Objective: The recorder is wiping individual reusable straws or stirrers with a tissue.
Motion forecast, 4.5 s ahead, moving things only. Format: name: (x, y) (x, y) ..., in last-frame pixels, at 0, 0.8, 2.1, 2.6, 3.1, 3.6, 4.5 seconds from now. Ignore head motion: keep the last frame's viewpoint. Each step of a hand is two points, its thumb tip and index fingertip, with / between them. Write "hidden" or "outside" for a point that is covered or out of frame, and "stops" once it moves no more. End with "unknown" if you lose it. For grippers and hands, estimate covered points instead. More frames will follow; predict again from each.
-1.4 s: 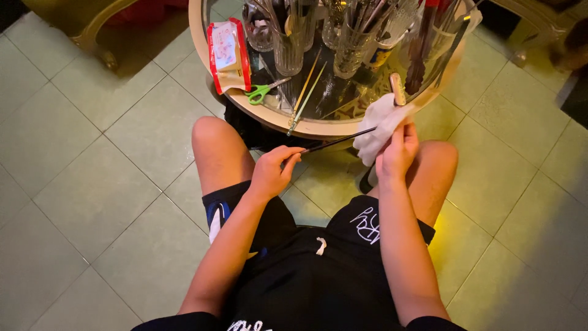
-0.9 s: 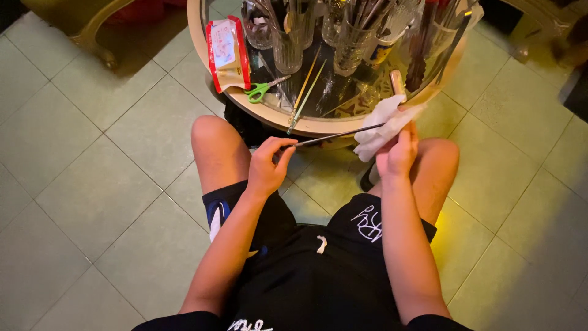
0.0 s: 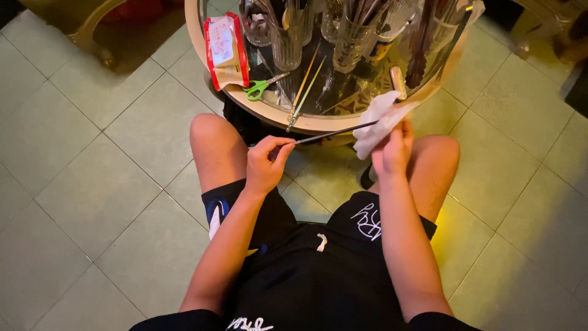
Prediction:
white tissue: (379, 122) (381, 125) (367, 126) (368, 132) (370, 132) (361, 134) (379, 125)
thin dark stirrer: (329, 134) (330, 138) (325, 95) stops
thin dark stirrer: hidden hidden hidden hidden hidden (332, 127) (334, 149)
left hand: (292, 144)/(291, 141) (301, 151)/(298, 147) (311, 114)/(300, 107) (378, 14)/outside outside (303, 137)/(301, 134) (311, 169)/(313, 158)
right hand: (394, 119)/(393, 109) (394, 117)/(395, 110) (387, 116)/(383, 109) (385, 121)/(380, 113) (392, 118)/(386, 110) (394, 124)/(371, 112) (399, 112)/(394, 107)

